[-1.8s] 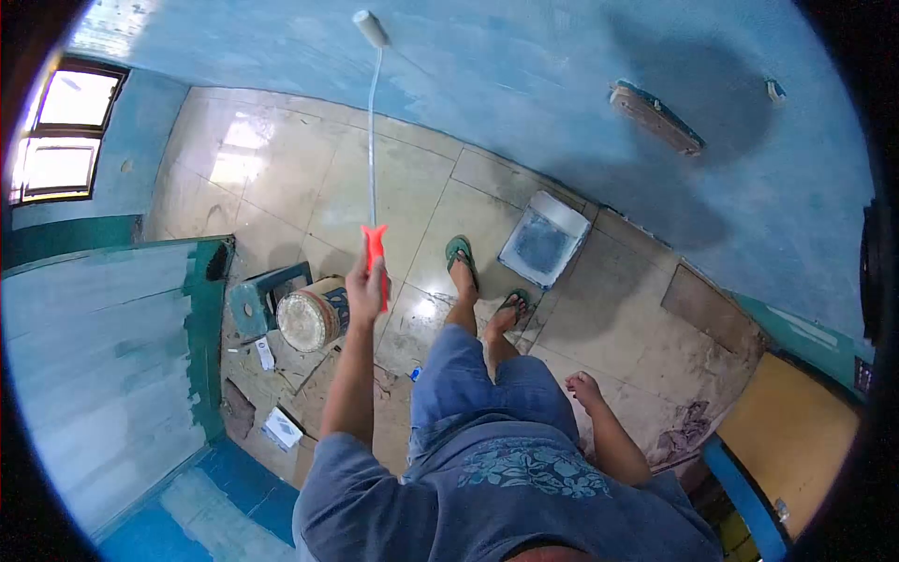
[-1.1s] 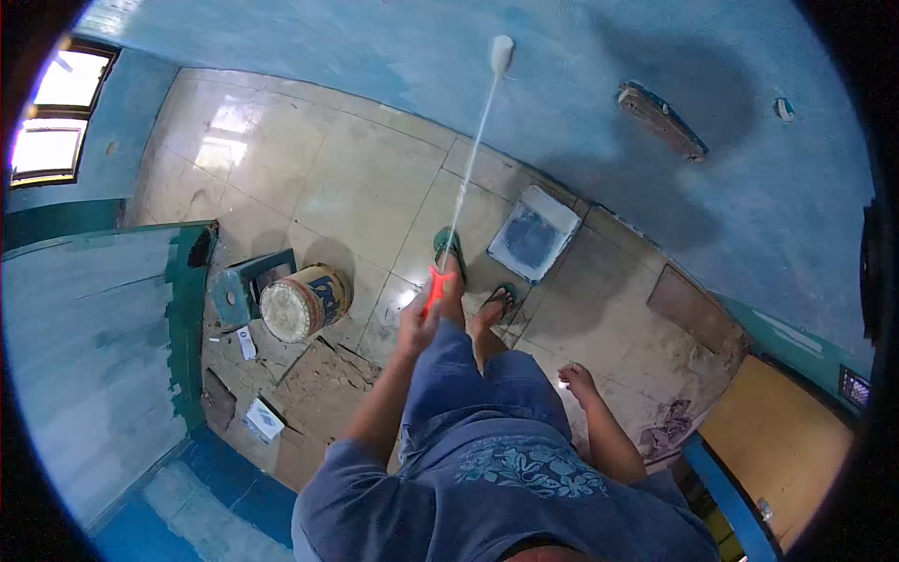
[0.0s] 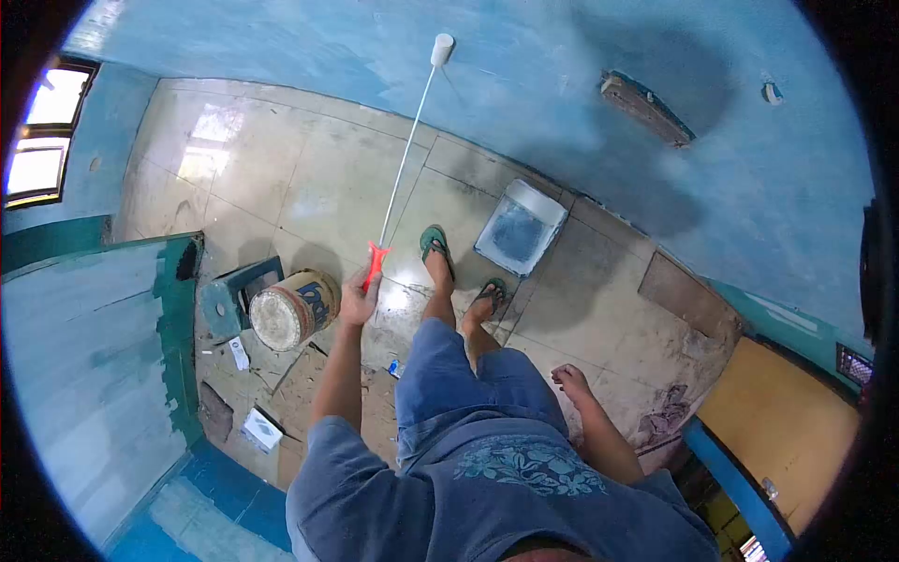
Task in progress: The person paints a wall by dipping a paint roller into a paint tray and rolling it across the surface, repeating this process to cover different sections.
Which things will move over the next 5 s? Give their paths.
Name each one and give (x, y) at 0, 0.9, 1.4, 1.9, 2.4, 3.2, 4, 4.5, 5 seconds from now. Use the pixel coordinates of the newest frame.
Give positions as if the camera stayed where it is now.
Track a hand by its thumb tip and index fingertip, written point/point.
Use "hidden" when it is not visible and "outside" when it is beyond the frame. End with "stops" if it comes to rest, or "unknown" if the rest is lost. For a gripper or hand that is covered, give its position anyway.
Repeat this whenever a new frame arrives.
long paint roller with orange handle: (402, 169) (445, 174) (558, 230) (526, 204) (502, 189) (518, 179) (483, 158) (519, 194) (468, 159)
left hand: (379, 275)/(372, 254) (471, 250)/(466, 237) (522, 355)/(517, 326) (542, 325)/(527, 301) (528, 266)/(517, 251) (550, 305)/(540, 292) (527, 286)/(506, 262) (547, 323)/(520, 290) (489, 225)/(485, 209)
right hand: (557, 371)/(553, 374) (561, 373)/(555, 373) (573, 385)/(568, 386) (611, 373)/(607, 375) (645, 355)/(643, 357) (623, 349)/(619, 351) (611, 344)/(607, 346) (617, 351)/(613, 352) (650, 358)/(646, 358)

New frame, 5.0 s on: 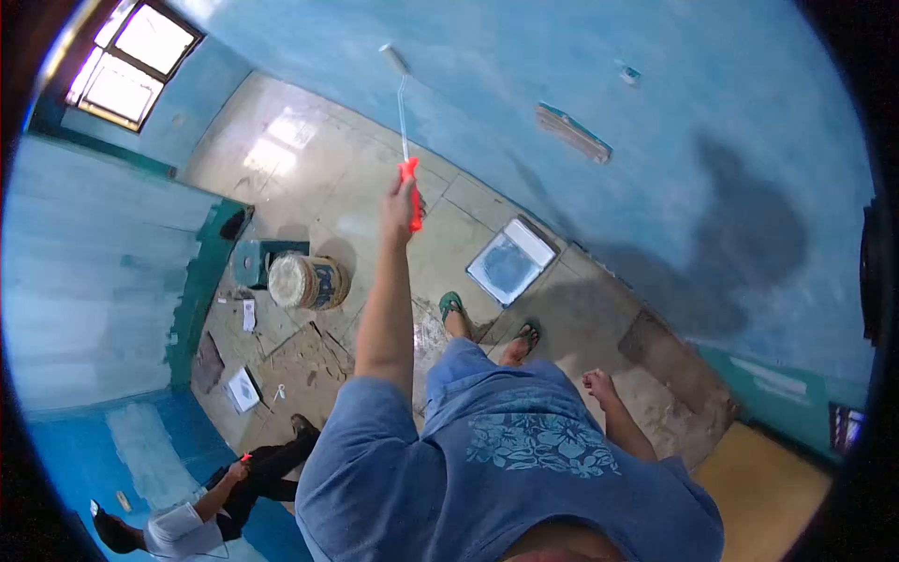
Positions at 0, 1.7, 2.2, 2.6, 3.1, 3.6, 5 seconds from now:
long paint roller with orange handle: (405, 140) (343, 126) (348, 117) (347, 124) (368, 136) (362, 135) (336, 125)
left hand: (410, 178)/(415, 174) (328, 150)/(340, 148) (334, 131)/(341, 136) (331, 141)/(340, 146) (361, 145)/(364, 148) (349, 148)/(356, 152) (311, 141)/(321, 147)
right hand: (587, 375)/(584, 376) (484, 349)/(477, 353) (468, 239)/(467, 244) (439, 214)/(438, 219) (382, 256)/(384, 264) (394, 259)/(393, 266) (403, 267)/(401, 269)

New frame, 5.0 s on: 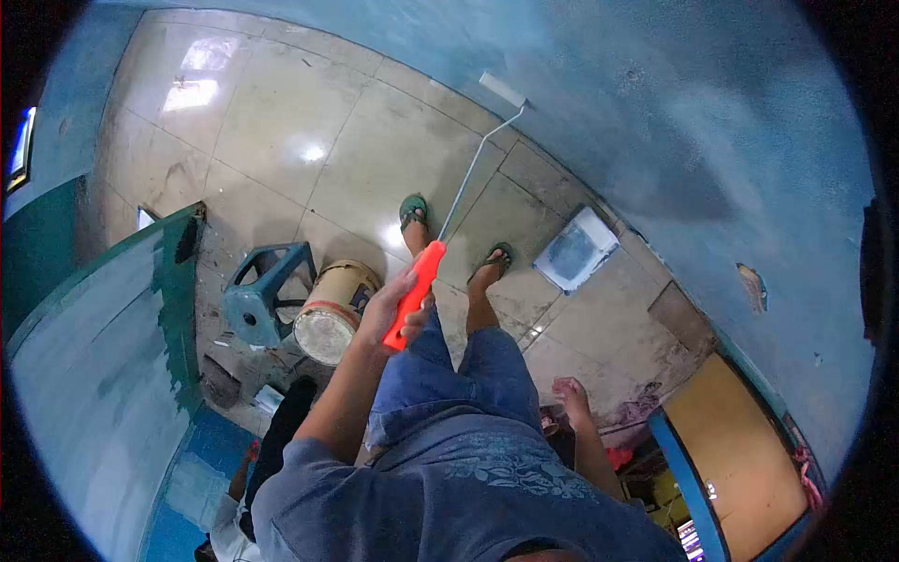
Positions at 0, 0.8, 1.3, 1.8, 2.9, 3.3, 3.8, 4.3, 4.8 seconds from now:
long paint roller with orange handle: (454, 205) (465, 215) (490, 174) (515, 276) (586, 357) (570, 304) (396, 324) (473, 239) (213, 96)
left hand: (413, 264)/(433, 265) (415, 270)/(432, 295) (467, 203)/(476, 214) (453, 354)/(472, 349) (488, 472)/(486, 441) (481, 412)/(480, 384) (423, 423)/(398, 392) (454, 378)/(440, 347) (238, 189)/(227, 162)
right hand: (561, 385)/(556, 384) (559, 384)/(552, 383) (565, 385)/(559, 384) (584, 362)/(578, 361) (571, 350)/(565, 348) (588, 349)/(582, 347) (597, 354)/(591, 353) (597, 346)/(591, 345) (561, 340)/(554, 338)

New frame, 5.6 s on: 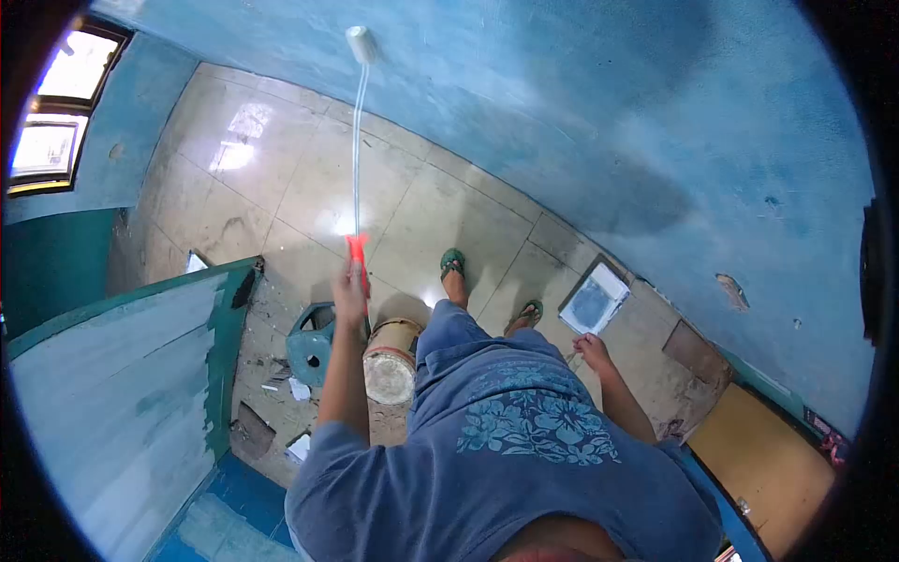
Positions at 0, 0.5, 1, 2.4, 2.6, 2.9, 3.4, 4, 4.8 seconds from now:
long paint roller with orange handle: (355, 171) (444, 208) (425, 195) (414, 192) (415, 194) (407, 208) (391, 235) (371, 272) (383, 238)
left hand: (360, 263)/(354, 245) (405, 319)/(402, 300) (355, 303)/(350, 285) (315, 233)/(319, 222) (308, 225)/(312, 210) unknown
right hand: (578, 340)/(573, 342) (573, 342)/(569, 344) (564, 348)/(559, 347) (483, 345)/(485, 340) (486, 313)/(487, 309) unknown

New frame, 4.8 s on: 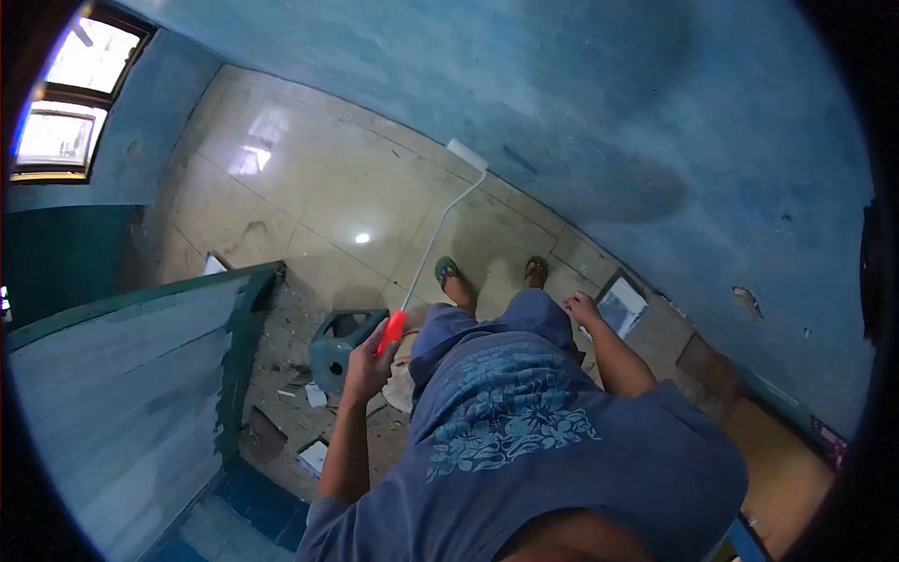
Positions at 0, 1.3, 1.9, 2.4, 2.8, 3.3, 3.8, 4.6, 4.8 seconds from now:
long paint roller with orange handle: (430, 247) (484, 197) (508, 220) (507, 221) (527, 245) (524, 238) (526, 231) (524, 249) (515, 244)
left hand: (393, 343)/(388, 325) (453, 241)/(453, 230) (487, 285)/(484, 267) (490, 283)/(488, 266) (470, 372)/(468, 343) (476, 339)/(475, 317) (493, 307)/(488, 290) (451, 378)/(450, 347) (478, 321)/(477, 300)
right hand: (569, 300)/(567, 304) (593, 320)/(590, 323) (596, 323)/(592, 326) (597, 319)/(593, 321) (603, 307)/(599, 310) (612, 306)/(609, 309) (613, 316)/(608, 318) (600, 325)/(596, 326) (605, 327)/(601, 329)

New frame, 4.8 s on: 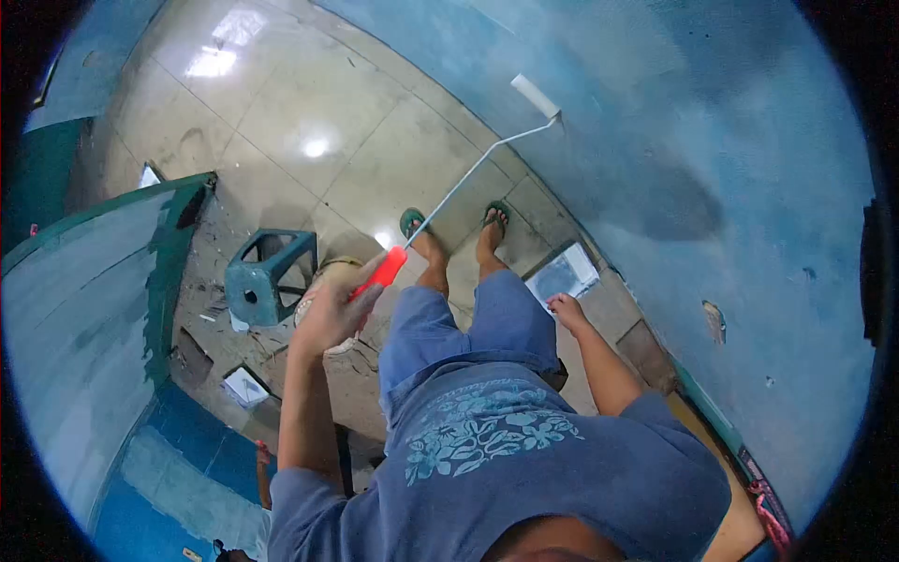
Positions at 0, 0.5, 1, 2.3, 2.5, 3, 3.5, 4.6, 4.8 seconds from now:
long paint roller with orange handle: (454, 190) (479, 175) (517, 224) (498, 194) (509, 196) (550, 275) (499, 253) (420, 133) (422, 133)
left hand: (382, 290)/(387, 259) (460, 217)/(459, 205) (406, 393)/(410, 354) (484, 238)/(479, 222) (489, 250)/(485, 231) (433, 493)/(426, 453) (477, 402)/(457, 372) (394, 170)/(398, 168) (397, 171)/(404, 165)
right hand: (552, 303)/(547, 304) (577, 309)/(571, 312) (570, 290)/(565, 292) (595, 296)/(589, 298) (596, 300)/(590, 301) (590, 276)/(584, 277) (603, 278)/(597, 279) (564, 271)/(558, 273) (551, 257)/(547, 260)

